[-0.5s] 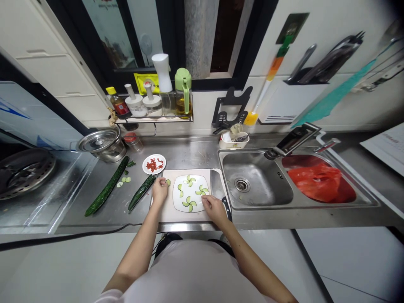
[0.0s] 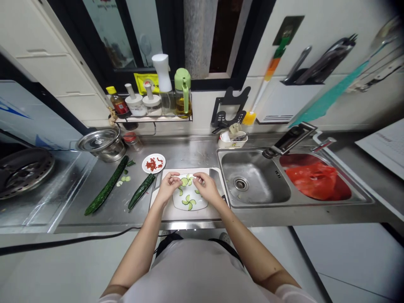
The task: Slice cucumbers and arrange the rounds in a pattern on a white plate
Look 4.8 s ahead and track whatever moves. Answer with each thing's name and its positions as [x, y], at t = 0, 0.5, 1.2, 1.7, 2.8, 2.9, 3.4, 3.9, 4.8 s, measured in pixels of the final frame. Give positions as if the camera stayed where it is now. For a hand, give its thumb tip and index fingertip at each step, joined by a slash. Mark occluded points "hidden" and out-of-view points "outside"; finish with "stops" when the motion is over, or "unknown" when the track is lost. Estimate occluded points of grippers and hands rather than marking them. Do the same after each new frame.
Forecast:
left hand: [182, 182]/[179, 175] [181, 177]/[182, 179] [184, 181]/[181, 173] [184, 180]/[182, 173] [178, 187]/[177, 184] stops
right hand: [195, 179]/[193, 177] [188, 180]/[186, 181] [185, 183]/[185, 185] [185, 182]/[185, 184] [183, 185]/[183, 186] stops

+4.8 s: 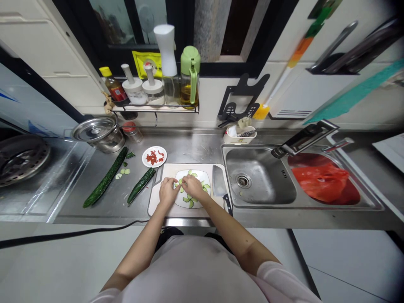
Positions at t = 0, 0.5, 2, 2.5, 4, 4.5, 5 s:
right hand: [183, 183]/[183, 184] [185, 182]/[184, 183] [183, 181]/[184, 183] [183, 182]/[183, 183] [182, 190]/[182, 185] [200, 180]/[199, 176] [217, 184]/[214, 181]

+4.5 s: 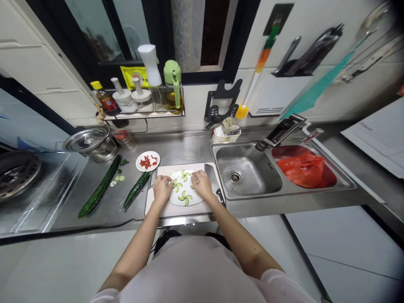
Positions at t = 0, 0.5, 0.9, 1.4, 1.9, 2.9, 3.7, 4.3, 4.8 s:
small red chili piece: hidden hidden hidden hidden [153, 156] [180, 163] [184, 174] stops
left hand: [172, 183]/[171, 180] [170, 181]/[169, 179] [165, 189]/[165, 187] [162, 190]/[162, 189] [159, 192]/[160, 191] [162, 181]/[163, 179] [175, 180]/[175, 179] [178, 177]/[178, 176] [179, 177]/[179, 176]
right hand: [193, 177]/[191, 174] [208, 178]/[205, 177] [197, 171]/[196, 171] [159, 158]/[159, 159] [154, 161]/[154, 161] [179, 162]/[178, 163] [185, 175]/[183, 176] [186, 175]/[183, 174] [184, 172]/[183, 174]

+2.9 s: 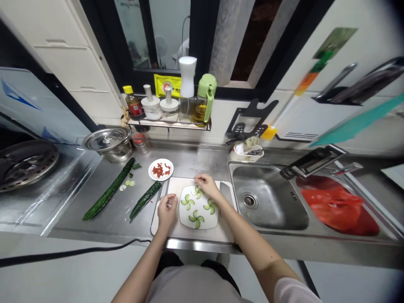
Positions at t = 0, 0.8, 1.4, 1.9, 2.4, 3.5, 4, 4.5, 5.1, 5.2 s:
small red chili piece: [196, 180] [198, 192] [199, 191] [198, 189] hidden [199, 192] stops
left hand: [176, 197]/[175, 195] [188, 198]/[188, 196] [191, 195]/[191, 193] [192, 195]/[191, 193] [192, 194]/[191, 192] [194, 193]/[195, 193] stops
right hand: [195, 178]/[193, 179] [199, 193]/[196, 193] [200, 193]/[196, 191] [197, 189]/[196, 191] [200, 188]/[200, 190] [202, 191]/[201, 191] [200, 193]/[199, 195] [198, 192]/[198, 193] stops

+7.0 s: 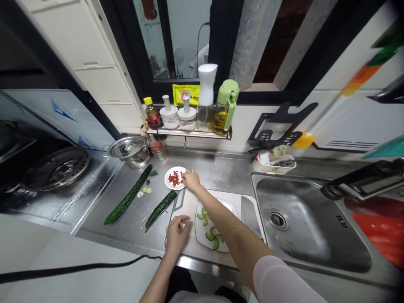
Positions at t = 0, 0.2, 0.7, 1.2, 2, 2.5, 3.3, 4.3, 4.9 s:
small red chili piece: hidden hidden hidden hidden [185, 178] [190, 184] [202, 199] [231, 226] [229, 225]
left hand: [189, 221]/[189, 219] [187, 222]/[187, 219] [184, 221]/[184, 218] [183, 220]/[183, 217] [187, 212]/[186, 211] [186, 211]/[185, 211] [201, 199]/[201, 200] [221, 219]/[219, 217] [228, 223]/[226, 223]

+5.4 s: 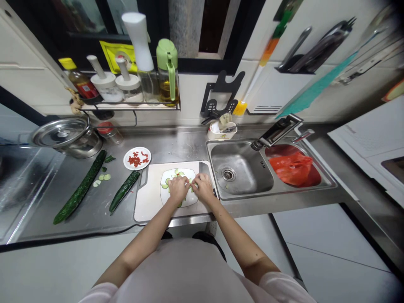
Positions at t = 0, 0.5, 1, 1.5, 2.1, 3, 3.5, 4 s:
small red chili piece: hidden hidden hidden hidden hidden [145, 158] [148, 157] [170, 178]
left hand: [189, 183]/[188, 183] [189, 182]/[188, 183] [187, 181]/[186, 182] [167, 188]/[168, 187] [156, 192]/[157, 190] [154, 192]/[155, 190] [155, 188]/[156, 187] [161, 186]/[165, 188]
right hand: [192, 183]/[192, 184] [193, 183]/[193, 184] [198, 179]/[197, 181] [176, 162]/[175, 163] [149, 157]/[148, 157] [146, 156]/[146, 158] [146, 154]/[147, 155] [168, 178]/[169, 180]

